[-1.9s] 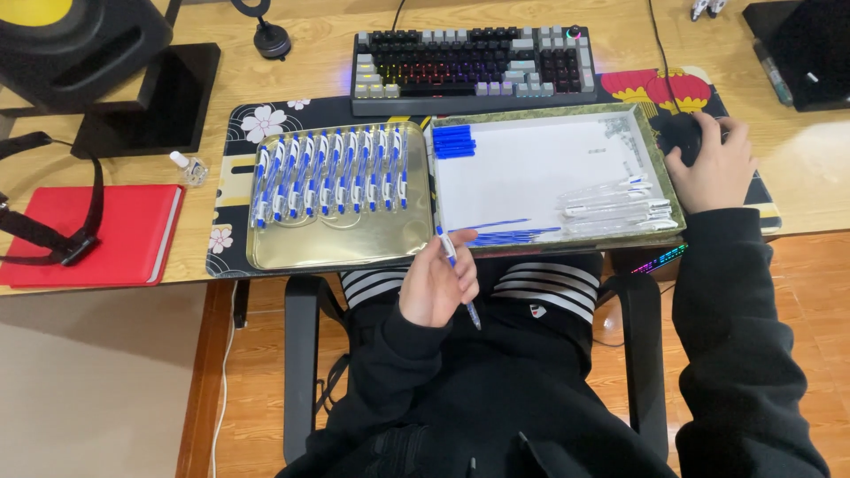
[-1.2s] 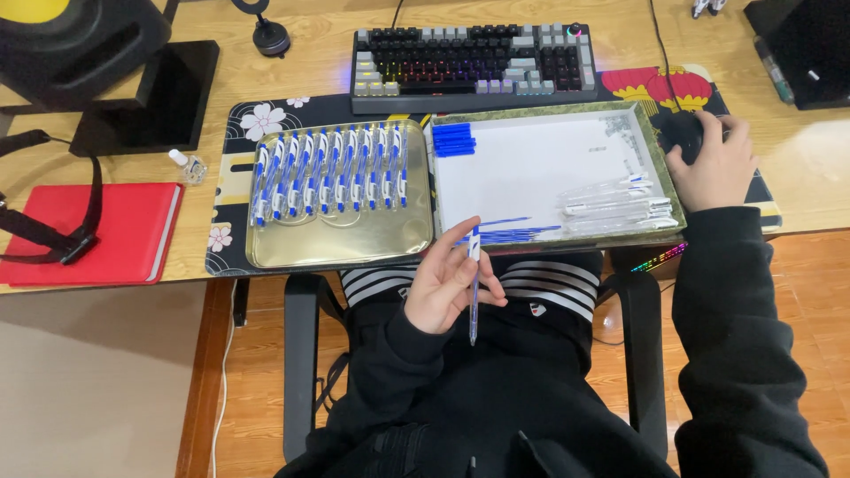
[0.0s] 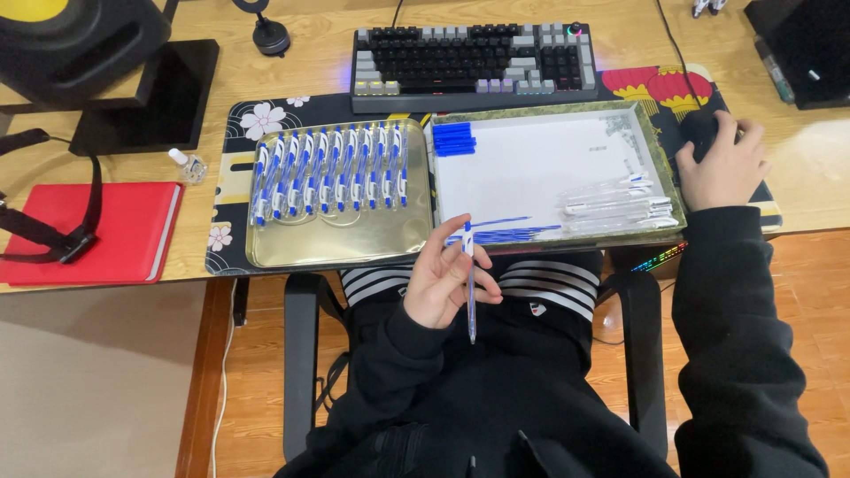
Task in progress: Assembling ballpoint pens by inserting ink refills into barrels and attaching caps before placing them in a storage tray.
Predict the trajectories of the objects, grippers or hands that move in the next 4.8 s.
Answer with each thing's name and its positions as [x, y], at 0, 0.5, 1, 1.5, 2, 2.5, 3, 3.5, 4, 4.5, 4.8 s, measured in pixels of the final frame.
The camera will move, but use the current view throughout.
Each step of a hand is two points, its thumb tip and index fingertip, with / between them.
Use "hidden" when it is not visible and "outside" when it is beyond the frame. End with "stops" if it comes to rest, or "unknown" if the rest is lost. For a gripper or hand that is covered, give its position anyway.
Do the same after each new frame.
blue and white ballpoint pen: [470, 281] [462, 288] [475, 285] [460, 280] [447, 287] [442, 285] [436, 286] [455, 279] [401, 213] [423, 210] [424, 204]
black computer mouse: [700, 135] [701, 135] [699, 134] [679, 136] stops
left hand: [470, 259]/[470, 219] [466, 252]/[474, 239] [473, 261]/[495, 234] [468, 262]/[485, 239] [455, 248]/[468, 239] [463, 253]/[448, 258] [463, 257]/[432, 266] [448, 243]/[455, 252] [383, 235]/[376, 229] [421, 236]/[423, 213] [430, 234]/[425, 212]
right hand: [691, 144]/[718, 117] [690, 143]/[721, 113] [687, 145]/[716, 111] [672, 145]/[696, 110] [675, 143]/[701, 111] [674, 143]/[702, 111] [677, 144]/[704, 114] [663, 148]/[682, 113] [671, 148]/[694, 115] stops

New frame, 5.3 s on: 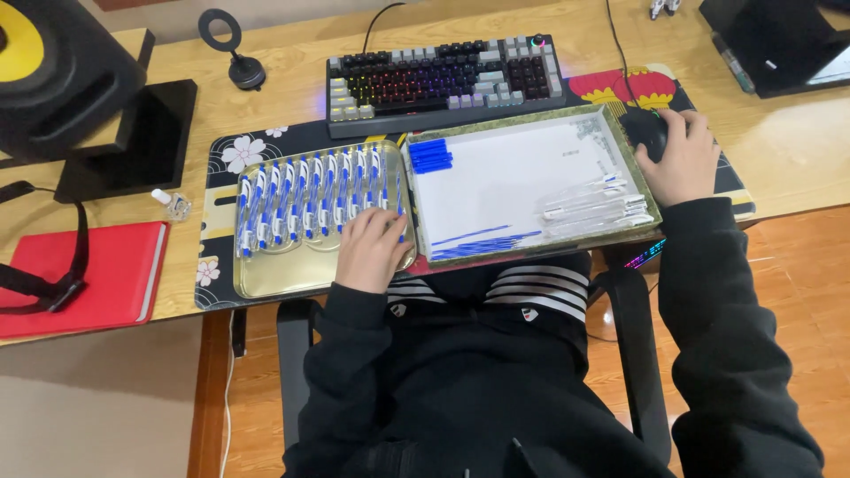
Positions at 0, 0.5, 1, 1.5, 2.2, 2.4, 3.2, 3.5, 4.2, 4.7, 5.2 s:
blue and white ballpoint pen: [400, 206] [401, 202] [392, 180] [394, 182] [397, 191] stops
black computer mouse: [644, 133] [645, 134] [649, 133] [664, 135] [676, 127] [669, 129] [664, 132] stops
left hand: [408, 244]/[404, 220] [408, 243]/[406, 221] [405, 233]/[398, 208] [416, 235]/[407, 212] [437, 252]/[435, 225] [452, 265]/[453, 245] [459, 274]/[463, 254] stops
right hand: [641, 145]/[661, 114] [639, 144]/[662, 113] [645, 143]/[667, 111] [654, 142]/[681, 114] [666, 135]/[690, 105] [659, 136]/[681, 109] [655, 141]/[681, 112] [650, 143]/[676, 112] stops

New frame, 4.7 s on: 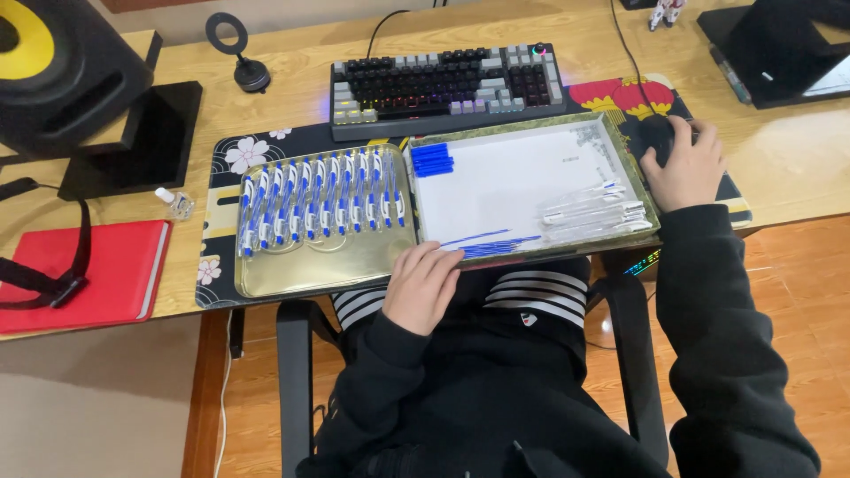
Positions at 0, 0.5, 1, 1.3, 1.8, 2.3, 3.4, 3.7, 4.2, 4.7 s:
black computer mouse: [657, 138] [658, 142] [658, 143] [654, 141] [635, 147] [632, 148] [629, 148] [630, 151] [625, 159] [625, 159]
right hand: [651, 148]/[672, 122] [650, 147]/[669, 121] [649, 151]/[669, 123] [651, 152]/[667, 121] [639, 156]/[654, 121] [633, 153]/[648, 123] [633, 152]/[643, 128] [635, 150]/[644, 129] [637, 133]/[639, 123] [580, 195]/[575, 191]

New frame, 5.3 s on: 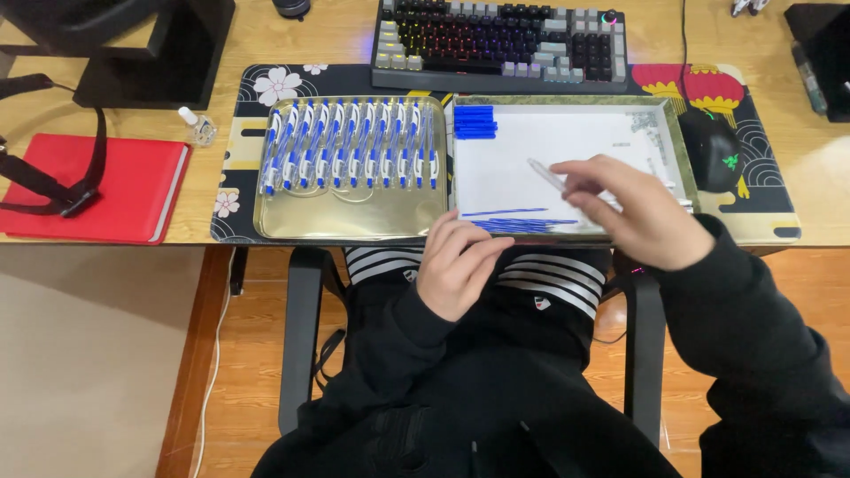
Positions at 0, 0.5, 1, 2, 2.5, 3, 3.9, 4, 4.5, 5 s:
clear pen barrel with white clip: [568, 189] [534, 230] [500, 262] [496, 257] [495, 253] [497, 255] [474, 244] [467, 242] [467, 248] [438, 249]
thin blue ink refill: [505, 211] [505, 211] [505, 211] [505, 211] [505, 211] [505, 211] [526, 203] [534, 185] [532, 208] [503, 246]
left hand: [495, 248]/[506, 239] [506, 257]/[506, 236] [501, 260]/[503, 248] [505, 258]/[516, 233] [502, 253]/[515, 231] [507, 256]/[517, 235] [487, 242]/[489, 227] [481, 238]/[490, 220] [490, 243]/[492, 236] [465, 238]/[473, 231]
right hand: [576, 201]/[557, 174] [552, 213]/[538, 186] [613, 154]/[615, 151] [525, 240]/[518, 233] [532, 239]/[523, 238] [523, 251]/[514, 230] [511, 200]/[510, 198] [520, 184]/[514, 179] [549, 194]/[548, 180] [523, 258]/[510, 245]

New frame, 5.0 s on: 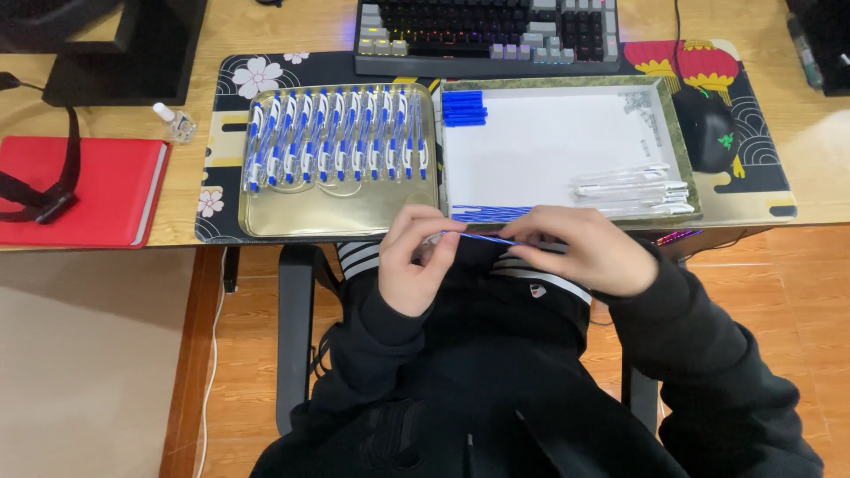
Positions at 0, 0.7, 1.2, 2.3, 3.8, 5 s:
clear pen barrel with white clip: [428, 244] [466, 257] [460, 252] [461, 255] [463, 246] [468, 252]
thin blue ink refill: [494, 239] [539, 214] [542, 209] hidden hidden hidden
blue pen plunger cap: hidden hidden hidden [460, 123] [463, 123] [533, 253]
left hand: [455, 232]/[463, 225] [498, 255]/[497, 248] [490, 245]/[490, 240] [492, 252]/[492, 239] [490, 246]/[493, 233] [487, 246]/[492, 232]
right hand: [515, 250]/[501, 237] [532, 220]/[525, 213] [543, 210]/[544, 196] [472, 163]/[464, 141] [487, 149]/[476, 137] [528, 239]/[509, 216]

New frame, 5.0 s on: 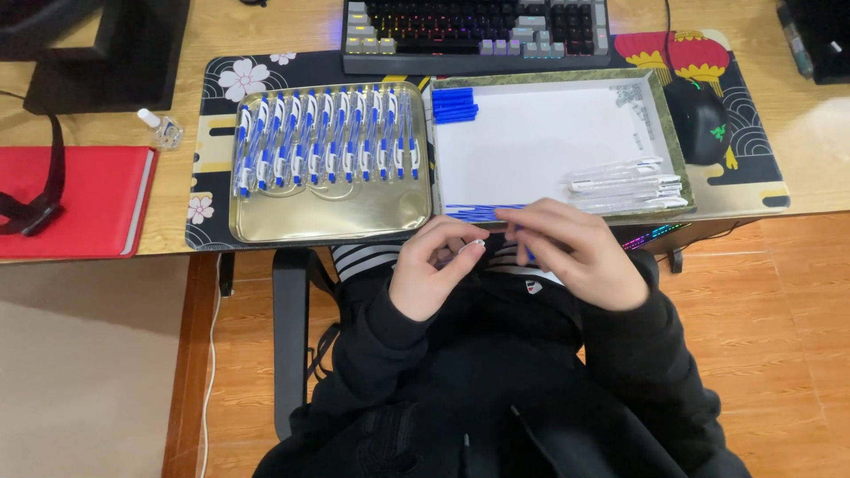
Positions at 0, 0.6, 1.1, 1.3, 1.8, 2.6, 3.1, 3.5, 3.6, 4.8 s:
clear pen barrel with white clip: [462, 252] [477, 277] [481, 278] [476, 274] [483, 276] [425, 256] [335, 232] [242, 123] [237, 120] [254, 133]
blue pen plunger cap: [527, 252] [544, 272] [540, 270] [534, 261] [519, 268] [391, 226] [312, 201] [239, 86] [245, 83] hidden
left hand: [481, 246]/[485, 231] [510, 272]/[514, 262] [512, 275]/[516, 264] [507, 266]/[512, 256] [512, 272]/[517, 258] [426, 228]/[441, 222] [321, 201]/[327, 184] [250, 113]/[251, 96] [242, 110]/[243, 102] [278, 128]/[268, 112]
right hand: [522, 237]/[502, 216] [520, 273]/[510, 269] [527, 273]/[518, 251] [540, 266]/[536, 244] [526, 266]/[526, 259] [528, 262]/[512, 242] [527, 260]/[508, 254] [522, 258]/[506, 254] [522, 259]/[505, 256] [563, 231]/[549, 222]

